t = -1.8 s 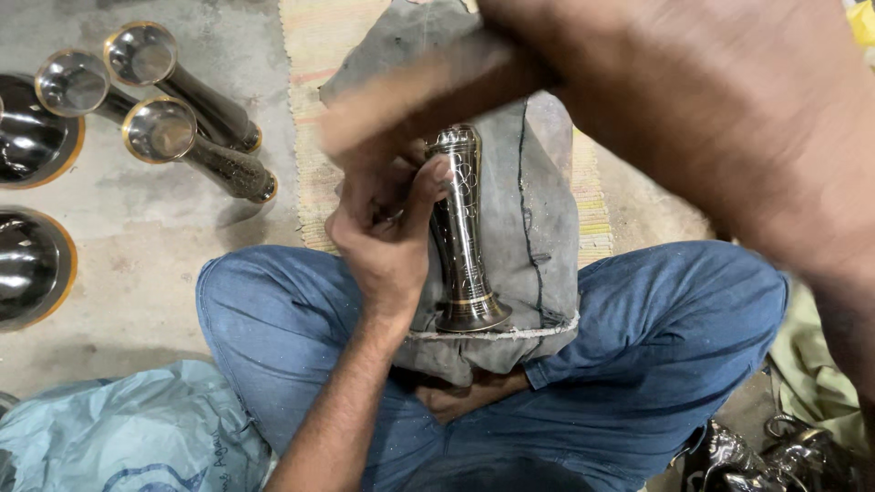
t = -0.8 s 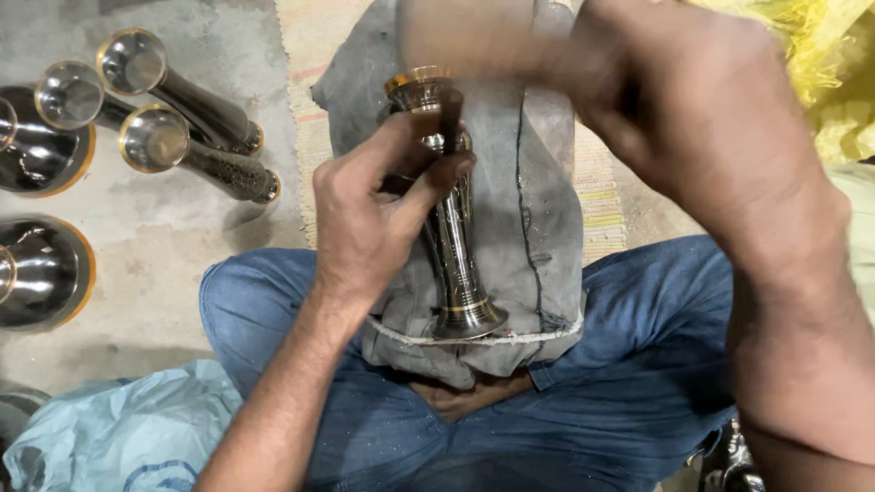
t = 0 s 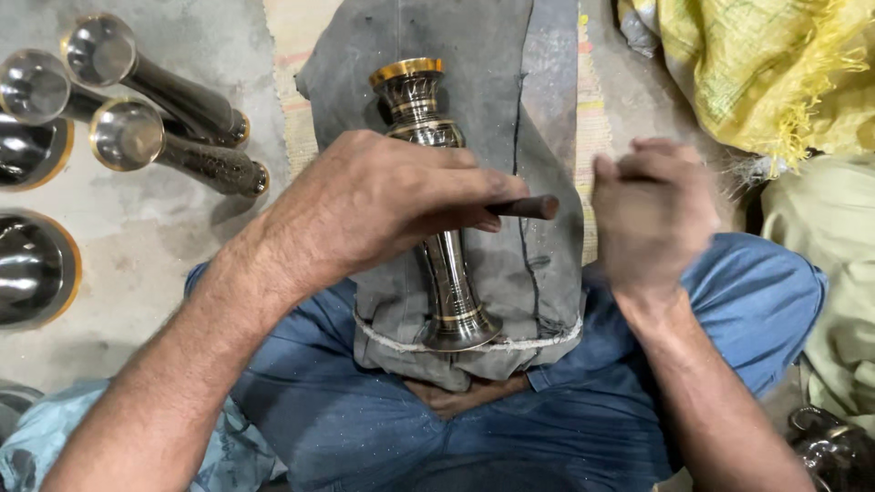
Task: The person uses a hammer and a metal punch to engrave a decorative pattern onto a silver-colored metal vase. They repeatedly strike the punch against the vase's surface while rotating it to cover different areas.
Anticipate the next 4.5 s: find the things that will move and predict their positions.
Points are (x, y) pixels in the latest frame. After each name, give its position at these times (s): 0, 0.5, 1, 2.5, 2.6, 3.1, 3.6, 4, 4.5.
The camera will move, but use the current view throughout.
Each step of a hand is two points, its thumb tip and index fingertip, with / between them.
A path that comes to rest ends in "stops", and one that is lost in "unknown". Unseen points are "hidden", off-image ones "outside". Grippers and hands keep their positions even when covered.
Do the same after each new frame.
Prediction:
wooden block mallet: (654, 184) (611, 232) (478, 392) (575, 124) (542, 114) (540, 91) (537, 67) (535, 46) (607, 210)
dark metal punch: (513, 208) (513, 229) (301, 143) (453, 152) (424, 147) (367, 163) (413, 154) (454, 147) (491, 211)
engraved metal vase with gold rim: (439, 235) (439, 235) (433, 194) (435, 217) stops
left hand: (487, 229)/(514, 192) (451, 223)/(507, 212) (332, 156)/(319, 122) (440, 198)/(444, 152) (424, 184)/(416, 135) (404, 174)/(366, 173) (426, 180)/(397, 143) (455, 195)/(450, 139) (455, 233)/(493, 191)
right hand: (598, 156)/(634, 158) (626, 156)/(659, 152) (503, 366)/(463, 353) (614, 155)/(647, 121) (605, 129)/(633, 95) unknown

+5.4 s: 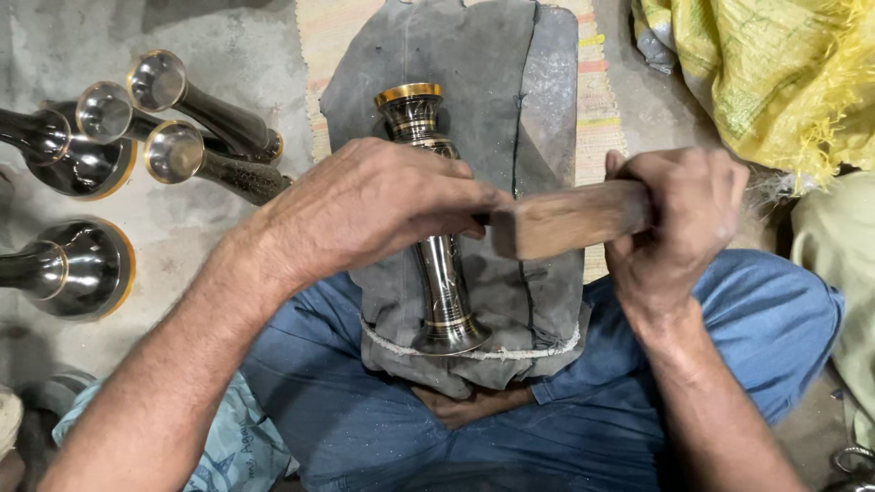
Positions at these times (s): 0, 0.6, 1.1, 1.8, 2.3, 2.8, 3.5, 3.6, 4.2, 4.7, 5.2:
wooden block mallet: (577, 220) (643, 97) (602, 81) (386, 106) (327, 116) (453, 111) (597, 140) (628, 132) (572, 118) (501, 91) (421, 72)
dark metal punch: (481, 217) (444, 171) (441, 164) (375, 188) (384, 189) (420, 178) (493, 179) (496, 184) (443, 154) (420, 159) (383, 179)
left hand: (469, 235)/(504, 204) (435, 203)/(442, 152) (435, 202)/(432, 146) (407, 194)/(378, 196) (415, 198)/(383, 194) (434, 192)/(406, 159) (474, 217)/(487, 169) (470, 216)/(483, 173) (442, 185)/(441, 132) (430, 184)/(415, 135) (412, 188)/(382, 179)
right hand: (603, 164)/(637, 163) (623, 146)/(661, 111) (575, 150)/(613, 111) (492, 65)/(479, 29) (474, 68)/(452, 27) (551, 90)/(560, 51) (593, 161)/(615, 152) (587, 163)/(613, 155) (575, 127)/(603, 107) (580, 89)/(604, 46) (557, 41)/(545, 1)

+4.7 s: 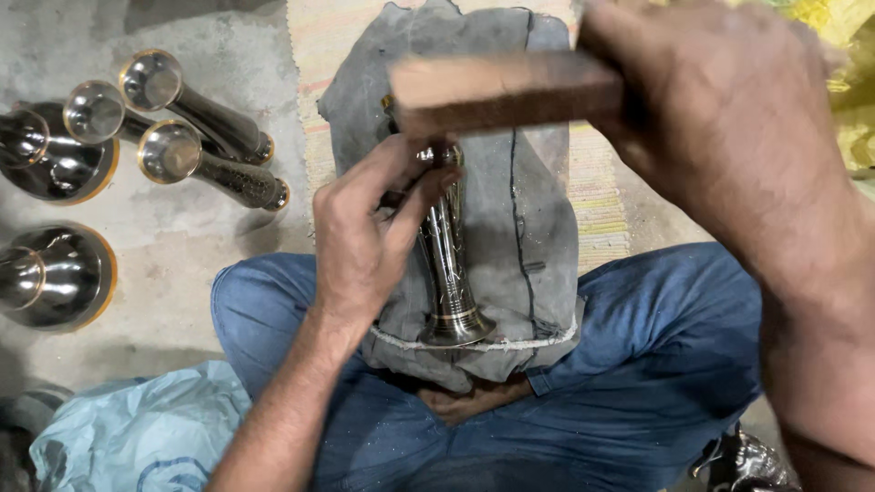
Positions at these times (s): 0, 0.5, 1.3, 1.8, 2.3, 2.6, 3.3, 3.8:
wooden block mallet: (513, 92) (444, 72) (429, 106) (518, 90) (583, 70) (607, 132) (586, 169) (622, 108)
dark metal punch: (432, 156) (395, 176) (406, 176) (444, 149) (484, 134) (508, 153) (518, 174) (490, 140)
left hand: (441, 180)/(429, 134) (422, 184)/(393, 176) (430, 192)/(405, 180) (458, 171)/(432, 141) (483, 173)/(475, 133) (493, 192)/(499, 145) (506, 194)/(529, 157) (479, 174)/(487, 124)
right hand: (585, 91)/(610, 52) (570, 46)/(562, 10) (590, 74)/(605, 55) (611, 85)/(623, 55) (590, 133)/(617, 105) (589, 160)/(611, 138) (602, 157)/(619, 154) (606, 145)/(627, 134)

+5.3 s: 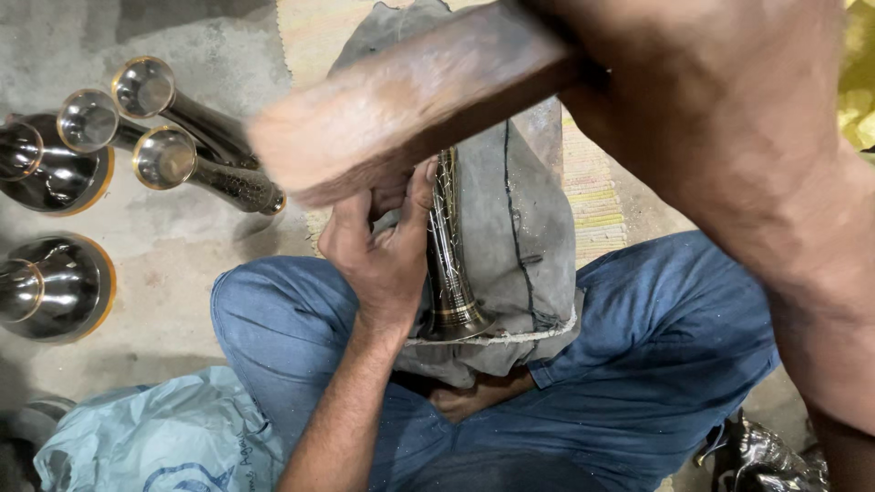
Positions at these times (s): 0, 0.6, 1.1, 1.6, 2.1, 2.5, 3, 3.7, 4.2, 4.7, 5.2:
wooden block mallet: (417, 102) (477, 84) (597, 30) (554, 101) (608, 130) (656, 152) (588, 155) (521, 17) (386, 32) (355, 85) (318, 150)
dark metal punch: hidden (427, 149) (462, 115) (478, 123) (503, 133) (514, 165) (501, 148) (417, 106) (371, 141) (376, 152) (379, 190)
left hand: (423, 171)/(397, 171) (444, 155)/(417, 140) (467, 149)/(449, 116) (479, 157)/(472, 114) (482, 166)/(504, 117) (487, 176)/(515, 146) (478, 174)/(497, 133) (428, 146)/(408, 95) (398, 157)/(378, 125) (397, 160)/(378, 155) (403, 182)/(378, 201)
right hand: (586, 59)/(581, 16) (578, 79)/(619, 32) (585, 92)/(605, 35) (586, 146)/(608, 119) (574, 153)/(605, 136) (598, 143)/(616, 154) (598, 161)/(622, 145) (567, 73)/(581, 13) (510, 50)/(551, 18) unknown

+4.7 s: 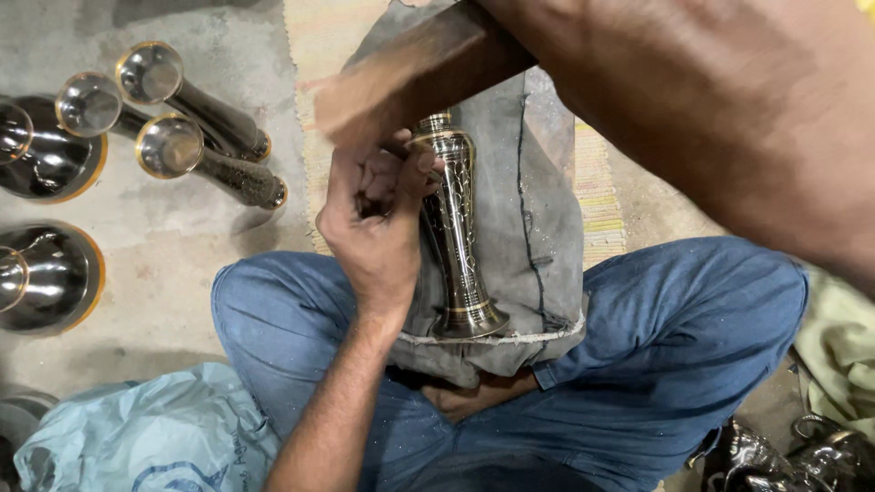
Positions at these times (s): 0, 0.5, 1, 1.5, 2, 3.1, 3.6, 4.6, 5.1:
wooden block mallet: (391, 78) (356, 141) (424, 176) (457, 171) (474, 133) (628, 60) (586, 101) (568, 104) (563, 98)
dark metal punch: (399, 148) (399, 186) (391, 246) (393, 242) hidden hidden hidden (444, 85) (471, 88)
left hand: (420, 156)/(401, 150) (423, 179)/(396, 197) (428, 203)/(397, 197) (426, 201)/(389, 185) (433, 182)/(403, 175) (451, 273)/(453, 259) (571, 382)/(587, 384) (457, 129)/(449, 81) (476, 134)/(473, 83)

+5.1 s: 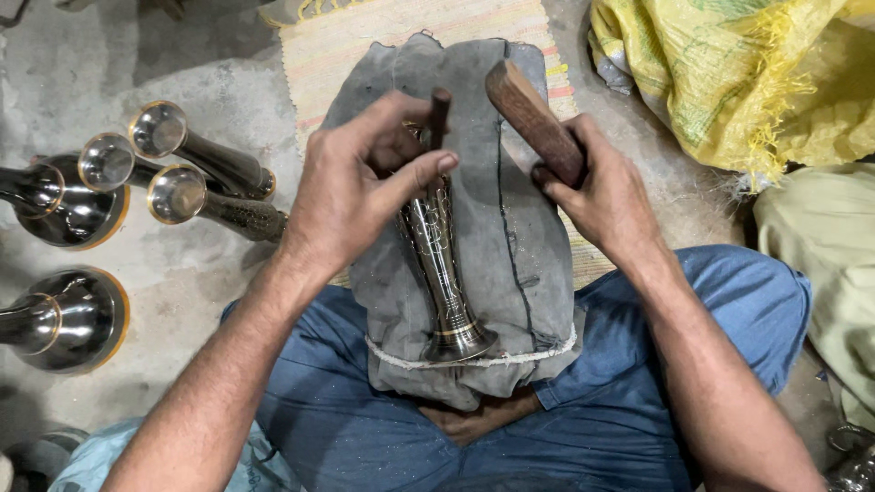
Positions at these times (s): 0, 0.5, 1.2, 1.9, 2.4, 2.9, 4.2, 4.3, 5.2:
wooden block mallet: (536, 123) (621, 107) (577, 222) (576, 220) (595, 141) (576, 160) (555, 178) (614, 160) (588, 86)
dark metal punch: (436, 126) (466, 142) (502, 190) (480, 180) (469, 154) (472, 153) (459, 173) (462, 175) (422, 145)
left hand: (446, 167)/(438, 121) (461, 185)/(464, 130) (472, 207)/(503, 180) (456, 199)/(489, 164) (453, 182)/(475, 135) (453, 183)/(471, 140) (444, 200)/(460, 156) (447, 201)/(461, 159) (421, 183)/(429, 132)
right hand: (534, 174)/(559, 141) (572, 164)/(609, 120) (570, 238)/(599, 216) (583, 233)/(607, 209) (579, 183)/(608, 141) (594, 188)/(620, 148) (600, 195)/(613, 161) (594, 208)/(614, 175) (576, 142)/(607, 110)

